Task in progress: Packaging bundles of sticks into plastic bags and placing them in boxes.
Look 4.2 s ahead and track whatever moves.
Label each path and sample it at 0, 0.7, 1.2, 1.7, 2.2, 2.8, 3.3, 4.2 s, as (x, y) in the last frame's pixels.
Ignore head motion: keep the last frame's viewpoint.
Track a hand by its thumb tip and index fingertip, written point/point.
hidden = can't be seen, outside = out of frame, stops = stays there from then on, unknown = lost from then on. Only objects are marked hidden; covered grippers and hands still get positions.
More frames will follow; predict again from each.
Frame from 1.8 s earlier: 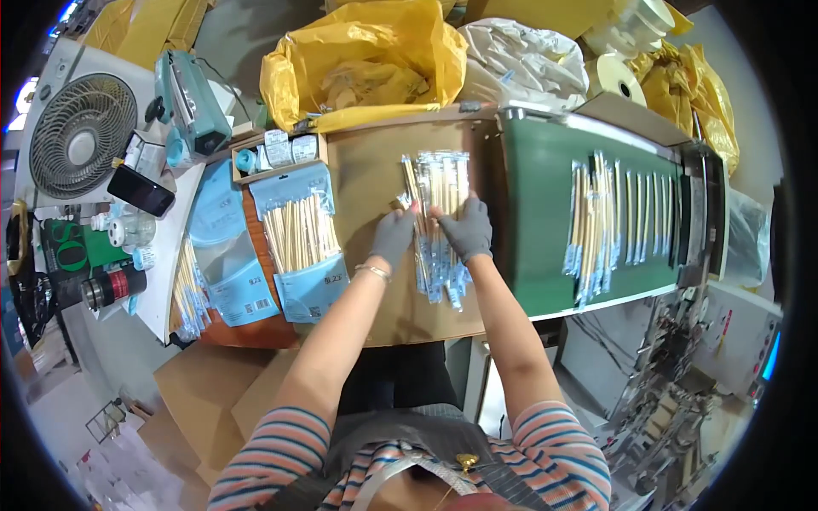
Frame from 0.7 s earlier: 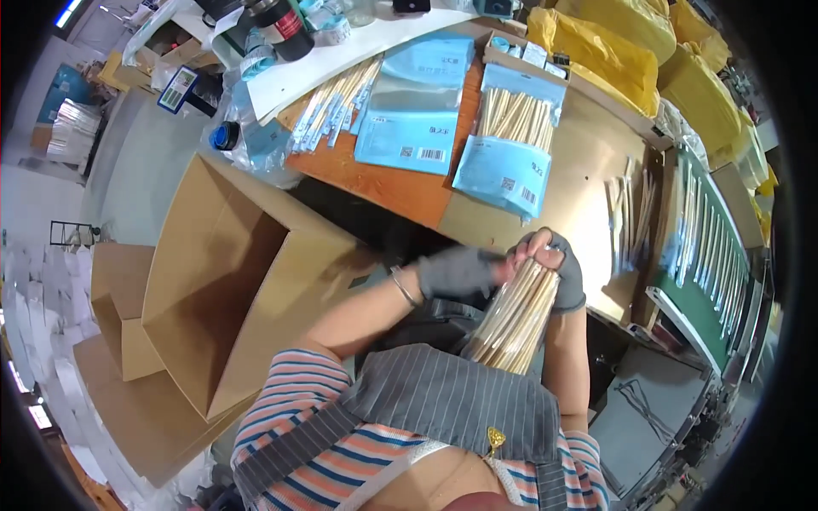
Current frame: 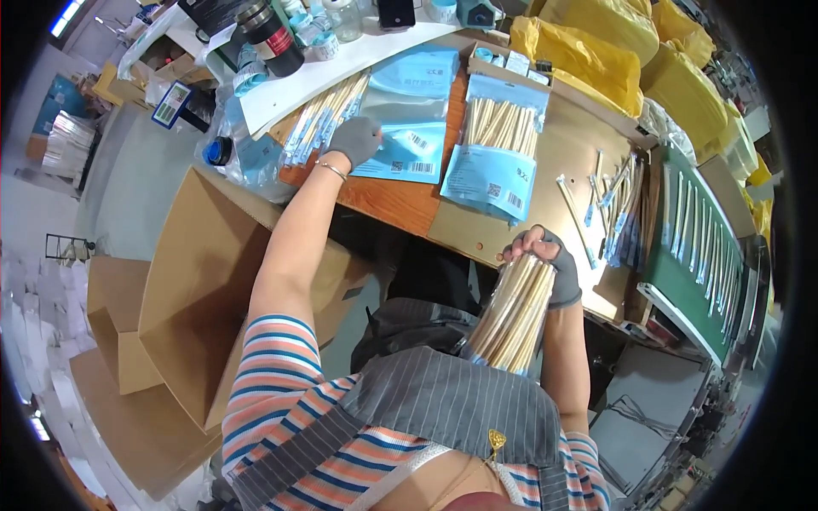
bundle of wrapped chopsticks: (516, 309) (503, 311) (492, 323) (564, 241) (554, 80) (497, 130) (494, 259) (240, 299)
blue plastic pouch: (406, 115) (482, 176) (502, 267) (566, 213) (549, 79) (494, 145) (491, 273) (242, 306)
blue pouch filled with chopsticks: (496, 146) (496, 146) (496, 146) (496, 146) (496, 146) (496, 146) (492, 282) (256, 315)
left hand: (381, 135)/(377, 135) (503, 215)/(488, 219) (481, 344)/(469, 333) (539, 172)/(525, 150) (503, 58)/(509, 50) (486, 136)/(460, 147) (477, 286)/(492, 292) (234, 303)/(248, 302)
right hand: (543, 243)/(530, 248) (516, 247)/(505, 223) (493, 351)/(488, 333) (644, 215)/(640, 208) (612, 126)/(610, 126) (520, 147)/(521, 165) (507, 307)/(491, 309) (357, 185)/(364, 187)

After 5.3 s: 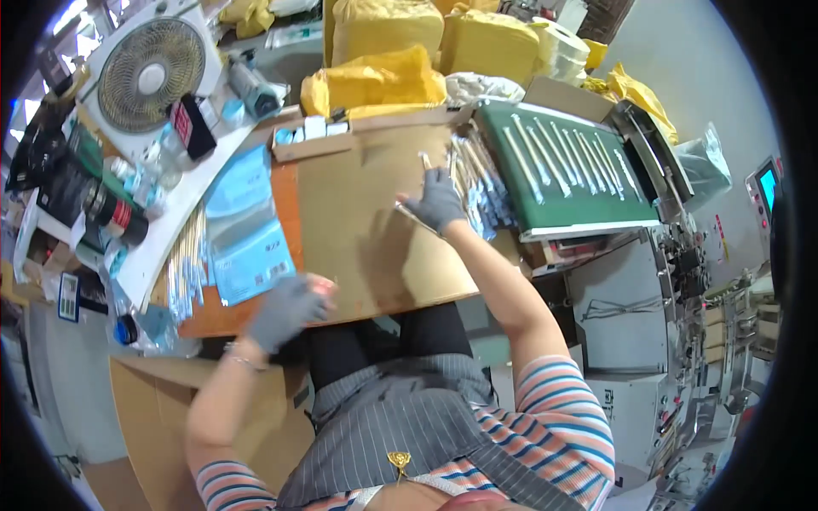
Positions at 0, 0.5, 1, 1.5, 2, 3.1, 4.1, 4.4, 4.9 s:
bundle of wrapped chopsticks: (473, 185) (417, 212) (411, 208) (423, 208) (395, 226) (398, 276) (400, 341) (382, 349) (382, 344)
blue plastic pouch: (245, 224) (245, 224) (245, 224) (245, 224) (245, 224) (245, 224) (252, 226) (282, 249) (313, 258)
left hand: (322, 288)/(329, 293) (400, 194)/(396, 200) (385, 220)/(372, 201) (403, 200)/(384, 193) (401, 186)/(397, 198) (404, 279)/(404, 252) (261, 273)/(252, 283) (332, 272)/(329, 275) (370, 282)/(371, 262)
right hand: (405, 202)/(430, 171) (431, 189)/(443, 188) (588, 170)/(607, 176) (452, 182)/(477, 167) (393, 198)/(392, 199) (379, 244)/(383, 203) (380, 272)/(382, 282) (355, 286)/(332, 274) (367, 273)/(358, 274)

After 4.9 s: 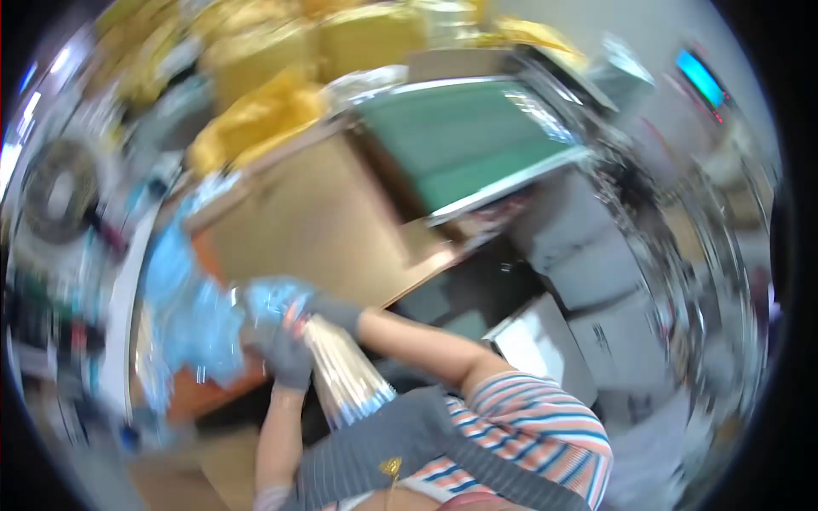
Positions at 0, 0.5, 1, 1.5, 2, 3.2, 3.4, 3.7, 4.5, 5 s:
bundle of wrapped chopsticks: (340, 368) (333, 357) (278, 248) (250, 261) (233, 264) outside (265, 508) (276, 501) (278, 508) outside
blue plastic pouch: (243, 313) (321, 348) (266, 244) (255, 269) (235, 268) outside (276, 510) (287, 499) (289, 506) outside
left hand: (297, 320)/(292, 301) (314, 340)/(313, 331) (196, 244)/(194, 248) (271, 330)/(260, 330) (253, 257)/(236, 242) outside outside (251, 507)/outside (193, 472)/(183, 457) outside
right hand: (297, 310)/(291, 313) (345, 330)/(354, 314) (294, 191)/(289, 182) (327, 284)/(323, 272) (337, 328)/(334, 294) (370, 295)/(357, 264) (374, 287)/(361, 257) (377, 291)/(367, 261) (355, 310)/(346, 275) (372, 287)/(361, 259)

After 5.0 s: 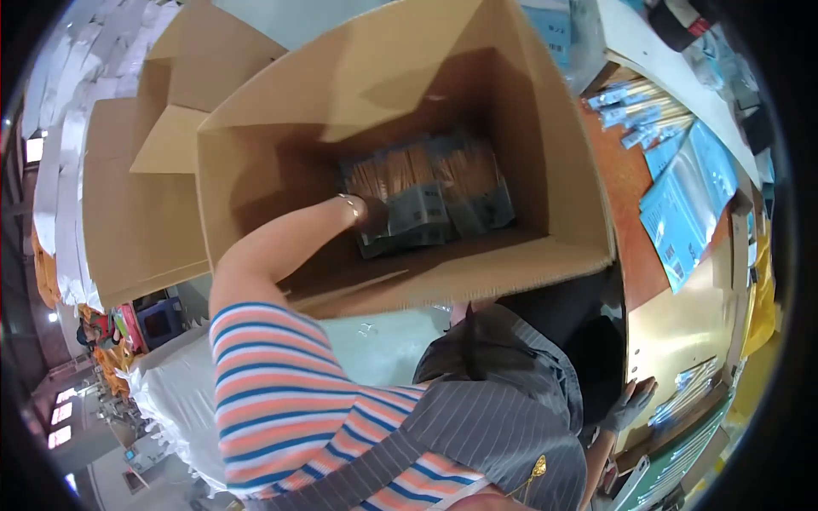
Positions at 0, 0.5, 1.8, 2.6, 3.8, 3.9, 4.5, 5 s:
blue plastic pouch: (396, 198) (402, 202) (409, 186) hidden hidden hidden hidden hidden
bundle of wrapped chopsticks: (684, 392) (684, 392) (684, 392) (684, 392) (690, 361) (689, 360) (688, 354) (690, 353)
left hand: (373, 236)/(370, 228) (433, 258)/(421, 254) (432, 221)/(429, 215) (664, 310)/(668, 293) (693, 336)/(706, 313) stops
right hand: (634, 384)/(655, 379) (642, 409)/(650, 410) (643, 396)/(655, 402) (627, 364)/(648, 371) (649, 398)/(651, 398) stops

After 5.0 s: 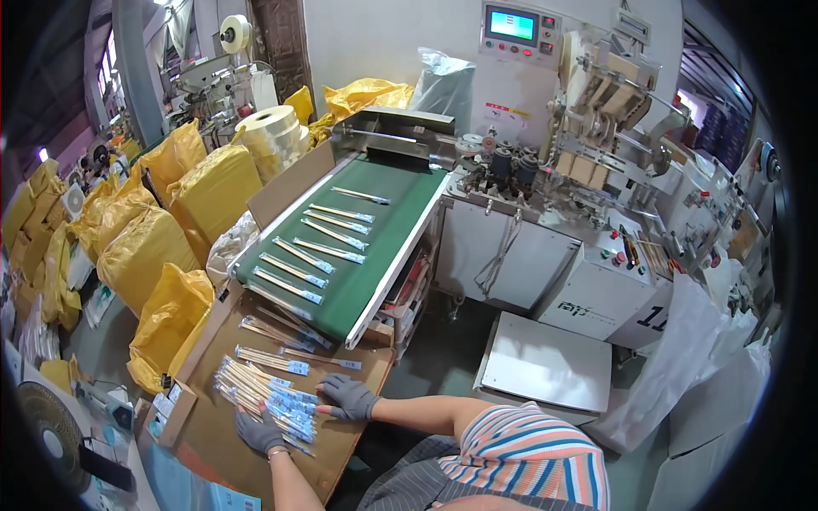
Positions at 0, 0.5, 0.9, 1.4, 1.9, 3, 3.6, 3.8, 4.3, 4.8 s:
bundle of wrapped chopsticks: (266, 399) (268, 401) (269, 397) (275, 394) (263, 417) (350, 501) (355, 495) (352, 497) (352, 458) (362, 446)
blue plastic pouch: (206, 504) (206, 504) (206, 504) (206, 504) (206, 504) (204, 509) (204, 502) outside (252, 486) (279, 477)
left hand: (258, 405)/(237, 406) (262, 410)/(241, 411) (269, 410)/(242, 411) (265, 402)/(244, 407) (247, 403)/(246, 400) outside outside (248, 507)/(253, 507) (300, 465)/(296, 463) (341, 488)/(329, 487)
right hand: (321, 409)/(321, 388) (326, 411)/(322, 392) (317, 256)/(328, 230) (263, 338)/(280, 314) (243, 399)/(244, 404) (295, 475)/(300, 480) (295, 468)/(301, 471) (293, 473)/(287, 478) (294, 454)/(290, 456) (358, 444)/(353, 443)

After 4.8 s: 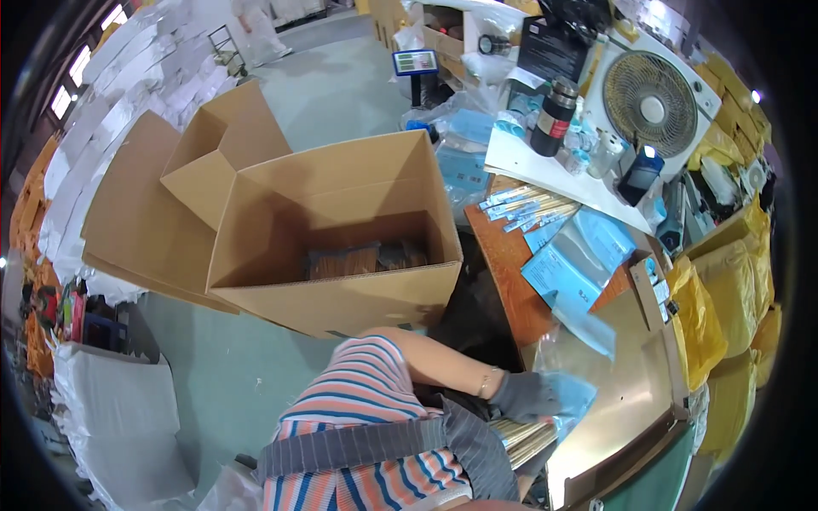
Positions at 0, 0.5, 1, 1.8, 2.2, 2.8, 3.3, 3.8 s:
bundle of wrapped chopsticks: (527, 434) (605, 388) (626, 378) (588, 236) (338, 215) (401, 264) (385, 260) (385, 260)
blue plastic pouch: (573, 364) (609, 391) (634, 369) (575, 256) (337, 224) (402, 269) (385, 256) (385, 256)
left hand: (543, 422)/(549, 411) (617, 373)/(614, 352) (648, 324)/(649, 318) (534, 247)/(567, 266) (334, 219)/(354, 226) (392, 275)/(388, 286) (177, 418)/(236, 420) (157, 474)/(200, 470)
right hand: (532, 435)/(533, 428) (642, 423)/(642, 428) (682, 381)/(680, 379) (522, 394)/(536, 378) (558, 361)/(569, 336) (545, 378)/(551, 365) (518, 363)/(530, 346) (511, 364)/(524, 342)

